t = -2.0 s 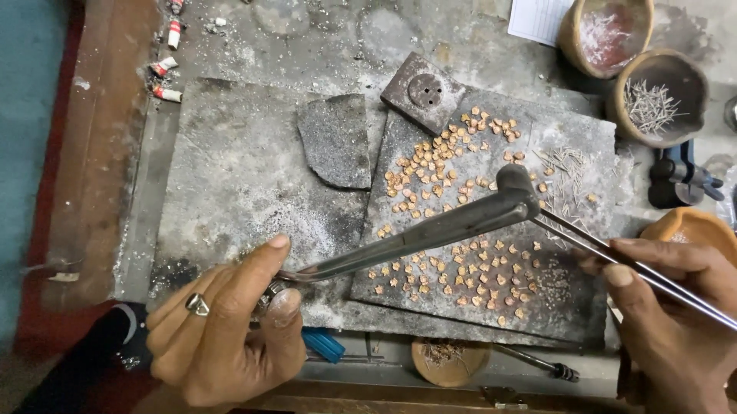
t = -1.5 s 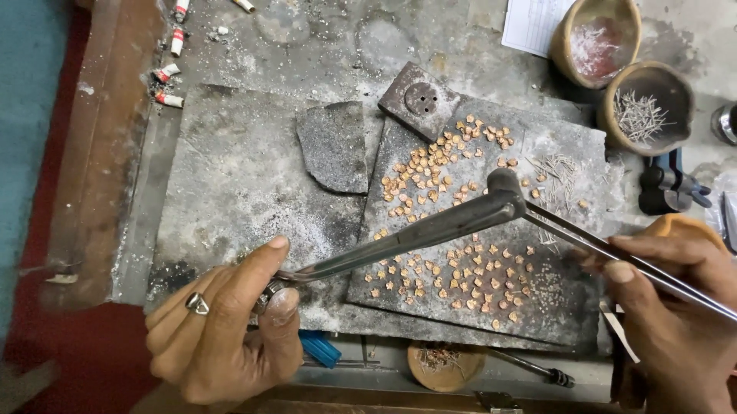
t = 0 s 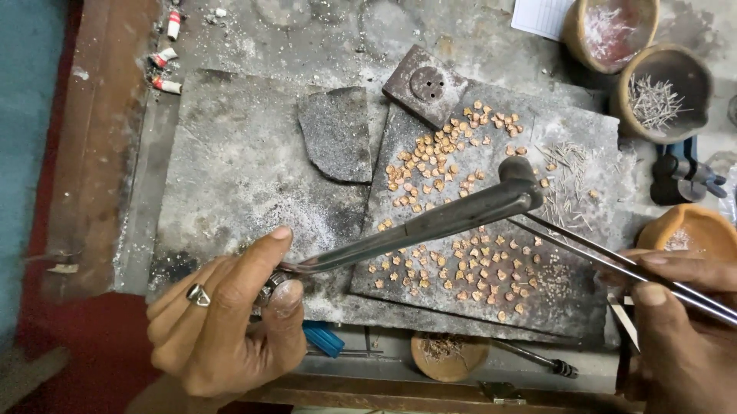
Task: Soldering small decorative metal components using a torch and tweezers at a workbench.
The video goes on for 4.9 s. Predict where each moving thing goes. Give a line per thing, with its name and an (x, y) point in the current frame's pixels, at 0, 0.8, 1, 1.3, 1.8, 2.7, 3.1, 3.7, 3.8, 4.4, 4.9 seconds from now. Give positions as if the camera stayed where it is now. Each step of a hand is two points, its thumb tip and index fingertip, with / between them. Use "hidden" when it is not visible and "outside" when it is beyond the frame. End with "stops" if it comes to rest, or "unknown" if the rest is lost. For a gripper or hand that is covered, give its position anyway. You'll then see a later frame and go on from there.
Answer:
metal gas soldering torch: (405, 235) (409, 229) (405, 228) (408, 231) (416, 255) (449, 290) (461, 290) (523, 288) (527, 288) (525, 282) (526, 280)
long steel tweezers: (628, 270) (614, 306) (562, 348) (573, 362) (673, 370) (649, 338) (687, 357) (677, 359) (680, 357) (669, 340) (667, 336)
left hand: (287, 286)/(280, 239) (287, 284)/(280, 234) (290, 280)/(281, 232) (292, 285)/(281, 236) (304, 292)/(291, 241) (331, 311)/(328, 252) (352, 303)/(347, 256) (422, 306)/(419, 265) (427, 308)/(424, 264) (432, 304)/(427, 259) (433, 304)/(427, 257)
right hand: (645, 283)/(644, 267) (619, 311)/(614, 346) (591, 407)/(573, 371) (598, 410)/(581, 385) (717, 399)/(701, 393) (647, 351)/(636, 391) (691, 366)/(683, 362) (646, 331)/(657, 331) (649, 332)/(659, 331) stops

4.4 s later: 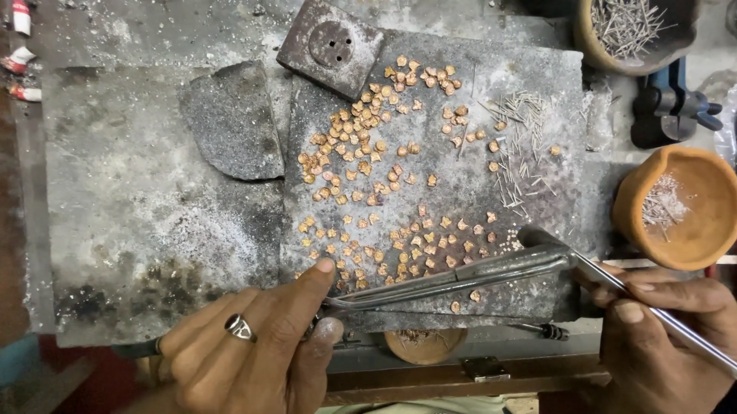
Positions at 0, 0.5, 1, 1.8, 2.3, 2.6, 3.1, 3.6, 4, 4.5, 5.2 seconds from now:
metal gas soldering torch: (444, 282) (445, 280) (444, 280) (407, 265) (415, 276) (421, 276) (424, 275) (426, 277) (426, 278) (408, 277) (407, 283)
long steel tweezers: (647, 308) (645, 304) (642, 304) (627, 302) (619, 305) (621, 306) (618, 303) (616, 303) (615, 303) (623, 309) (636, 288)
left hand: (326, 328)/(327, 267) (327, 327)/(328, 264) (329, 325)/(331, 265) (274, 312)/(273, 255) (298, 325)/(300, 260) (298, 321)/(303, 258) (304, 321)/(308, 258) (304, 322)/(307, 260) (303, 325)/(308, 262) (263, 324)/(263, 261) (272, 317)/(264, 260)
right hand: (627, 300)/(645, 297) (629, 302)/(642, 295) (627, 302)/(641, 292) (616, 301)/(634, 297) (603, 296)/(620, 293) (603, 295)/(617, 293) (602, 289)/(614, 289) (595, 291)/(609, 288) (599, 290)/(609, 288) (595, 295)/(615, 291) (627, 295)/(647, 288)

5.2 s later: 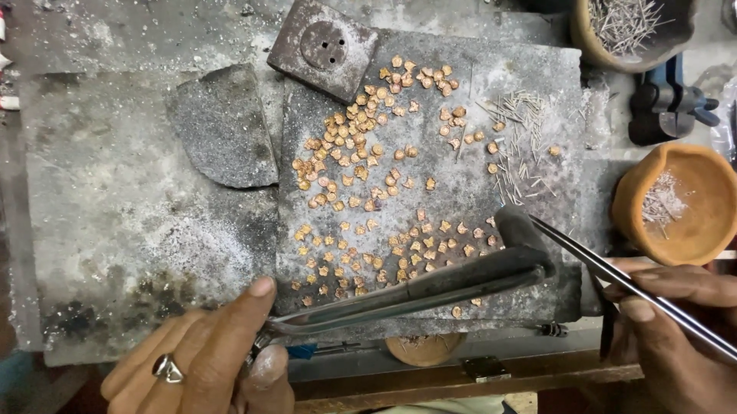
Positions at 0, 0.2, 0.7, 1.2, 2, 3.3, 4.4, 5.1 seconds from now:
metal gas soldering torch: (409, 296) (417, 297) (474, 310) (484, 292) (481, 286) (417, 321) (414, 315) (423, 314)
long steel tweezers: (639, 291) (645, 283) (665, 318) (659, 319) (650, 311) (615, 322) stops
left hand: (270, 336)/(260, 276) (281, 343)/(271, 278) (333, 355)/(334, 287) (357, 346)/(353, 274) (357, 345)/(354, 270) (274, 351)/(279, 291) (271, 342)/(279, 288) (286, 348)/(291, 287)
right hand: (630, 298)/(650, 290) (642, 294)/(654, 285) (654, 320)/(669, 300) (625, 295)/(644, 294) (625, 300)/(643, 294) (597, 320)/(614, 314) (592, 321)/(606, 314) (590, 319)/(606, 313)

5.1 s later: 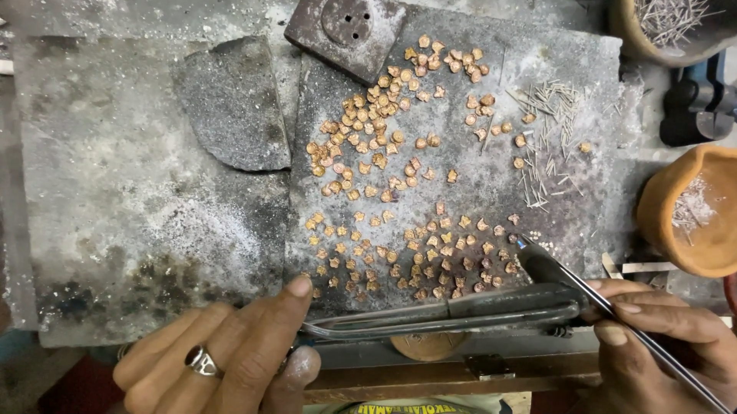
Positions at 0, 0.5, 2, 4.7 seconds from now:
metal gas soldering torch: (444, 315) (445, 314) (401, 305) hidden
long steel tweezers: (631, 327) (628, 327) (628, 329) outside
left hand: (297, 345)/(304, 280) (300, 348)/(303, 280) (230, 347)/(230, 271) unknown
right hand: (609, 324)/(627, 319) (608, 320)/(625, 317) (602, 326)/(620, 312) outside

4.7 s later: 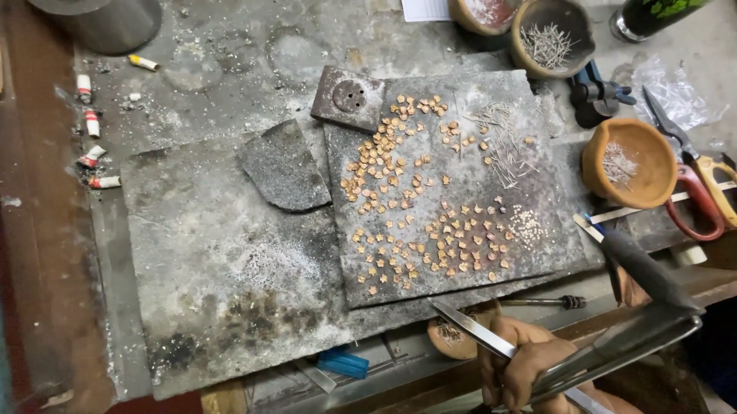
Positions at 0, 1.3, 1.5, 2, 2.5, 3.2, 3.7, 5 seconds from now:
metal gas soldering torch: hidden (437, 309) (405, 232) (433, 209) (494, 243) (517, 245) stops
long steel tweezers: (518, 356) (569, 347) (706, 261) (668, 196) (673, 197) (669, 240) (660, 238) (653, 239)
right hand: (550, 388)/(512, 406) (529, 328)/(523, 327) (682, 275)/(664, 233) (628, 197)/(628, 182) (623, 193)/(617, 183) (631, 229)/(643, 227) (623, 224)/(637, 222) (617, 224)/(636, 221)

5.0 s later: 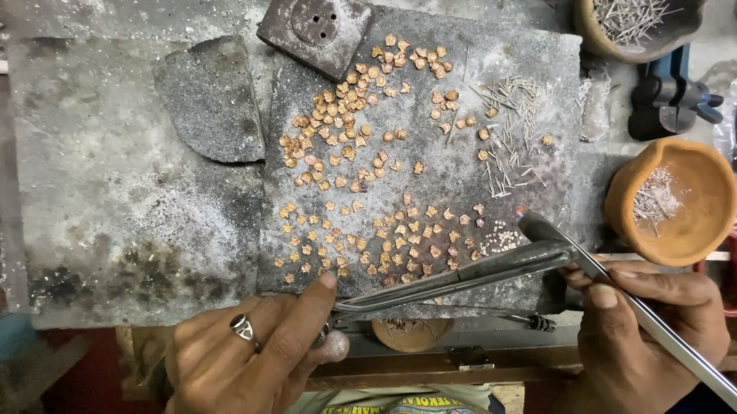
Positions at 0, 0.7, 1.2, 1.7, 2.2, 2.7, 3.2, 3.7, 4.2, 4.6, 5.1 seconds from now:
metal gas soldering torch: (451, 282) (408, 282) (373, 297) (378, 299) (382, 296) (383, 297) (380, 301) (369, 298) (377, 311) (375, 302) (412, 316)
long steel tweezers: (639, 313) (640, 312) (585, 314) (574, 309) (574, 306) (573, 306) (574, 305) (616, 287) (614, 214) (609, 218) (624, 317)
left hand: (340, 333)/(331, 280) (266, 324)/(260, 286) (247, 331)/(240, 297) (259, 336)/(250, 296) (250, 325)/(253, 294) (262, 330)/(255, 297) (237, 325)/(232, 295) (222, 357)/(218, 298) (234, 363)/(212, 301) (226, 352)/(214, 303) (271, 338)/(268, 307)
right hand: (602, 281)/(629, 283) (603, 286)/(627, 285) (554, 296)/(573, 291) (546, 286)/(564, 291) (545, 287)/(561, 289) (542, 283)/(560, 287) (541, 281)/(559, 283) (584, 276)/(618, 269) (595, 196)/(610, 199) (589, 194)/(604, 199) (602, 299)/(627, 302)

